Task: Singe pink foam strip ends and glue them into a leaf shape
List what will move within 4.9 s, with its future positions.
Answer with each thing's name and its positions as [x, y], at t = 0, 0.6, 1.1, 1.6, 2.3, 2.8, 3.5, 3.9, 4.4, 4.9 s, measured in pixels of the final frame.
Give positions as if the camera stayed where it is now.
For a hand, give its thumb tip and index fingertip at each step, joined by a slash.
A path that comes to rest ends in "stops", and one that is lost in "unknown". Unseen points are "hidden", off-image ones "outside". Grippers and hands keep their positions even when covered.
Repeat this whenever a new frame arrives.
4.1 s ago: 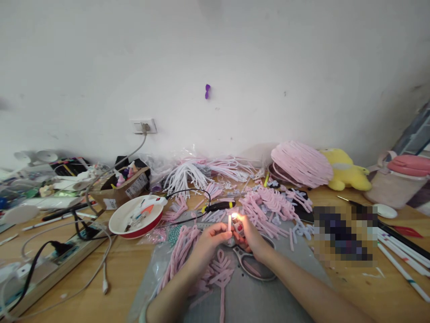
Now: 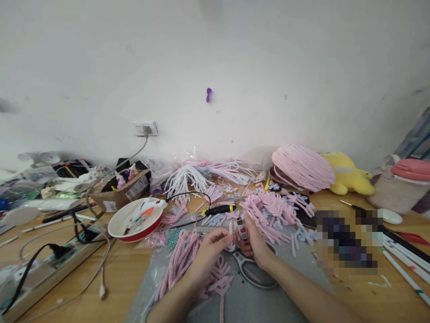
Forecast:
left hand: [235, 236]/[233, 243] [236, 237]/[236, 244] [236, 237]/[236, 243] [235, 237]/[237, 243] [236, 237]/[235, 245] [233, 234]/[236, 240] [232, 235]/[239, 240] [232, 235]/[236, 241] [231, 233]/[231, 239] [229, 230]/[227, 236]
right hand: [242, 214]/[236, 236] [239, 219]/[238, 233] [236, 221]/[236, 235] [235, 220]/[237, 234] [236, 217]/[236, 233] [240, 214]/[237, 233] [237, 218]/[237, 238] [236, 217]/[235, 235] [241, 214]/[236, 231] [228, 234]/[232, 241]

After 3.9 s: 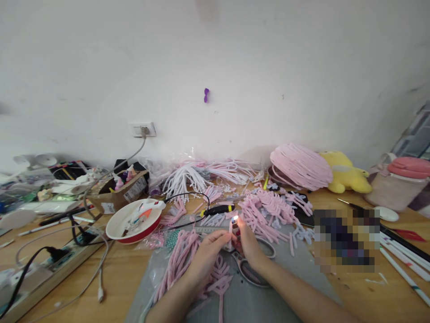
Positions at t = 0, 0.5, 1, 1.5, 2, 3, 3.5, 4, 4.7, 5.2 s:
small red lighter: [236, 232] [242, 229] [239, 231] [243, 227] [243, 226] [237, 234] stops
left hand: [231, 235]/[234, 241] [230, 233]/[229, 239] [228, 231]/[225, 236] [225, 235]/[230, 229] [230, 236]/[231, 239] [231, 234]/[230, 243] [231, 234]/[232, 238] stops
right hand: [235, 217]/[234, 235] [239, 214]/[235, 231] [227, 234]/[230, 241] [231, 232]/[237, 238] [243, 212]/[238, 234] [234, 217]/[233, 238] stops

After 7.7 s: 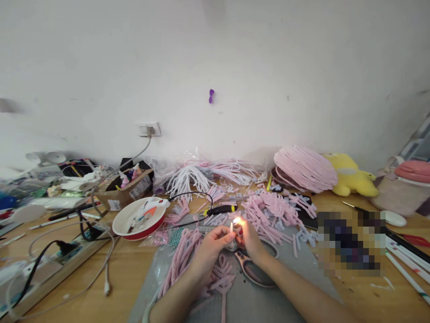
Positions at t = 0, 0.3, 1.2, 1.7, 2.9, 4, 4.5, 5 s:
right hand: [234, 221]/[235, 235] [235, 221]/[236, 235] [237, 218]/[235, 232] [235, 219]/[232, 236] [240, 212]/[237, 231] [231, 232]/[233, 238] [231, 228]/[236, 237] [244, 216]/[236, 233]

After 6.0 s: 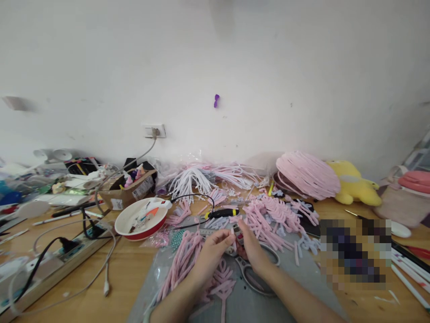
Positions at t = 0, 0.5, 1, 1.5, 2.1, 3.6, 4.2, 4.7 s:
small red lighter: [239, 237] [238, 238] [240, 237] [243, 233] [240, 228] [244, 230] [244, 229] [244, 234]
left hand: [237, 236]/[237, 242] [236, 235]/[233, 242] [237, 235]/[234, 245] [233, 231]/[231, 245] [233, 231]/[234, 239] [232, 233]/[231, 249] [234, 234]/[233, 245] [236, 235]/[239, 244]
right hand: [237, 220]/[235, 235] [236, 223]/[241, 241] [238, 219]/[241, 236] [244, 217]/[235, 237] [236, 229]/[230, 230] [234, 233]/[232, 240] [233, 230]/[234, 237] [243, 217]/[238, 235]

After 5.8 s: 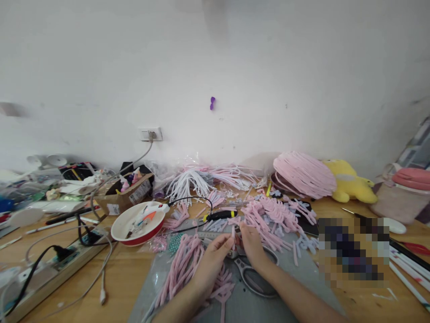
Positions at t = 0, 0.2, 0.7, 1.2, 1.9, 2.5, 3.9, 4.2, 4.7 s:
left hand: [234, 239]/[239, 242] [234, 238]/[239, 242] [235, 237]/[241, 239] [235, 239]/[241, 240] [235, 239]/[241, 241] [237, 238]/[243, 243] [236, 238]/[232, 249] [236, 239]/[234, 248] [236, 240]/[236, 246]
right hand: [239, 221]/[244, 238] [239, 220]/[243, 239] [242, 216]/[244, 234] [241, 219]/[244, 237] [242, 220]/[244, 238] [240, 226]/[234, 239] [240, 221]/[241, 238] [241, 221]/[243, 237] [240, 219]/[239, 238]

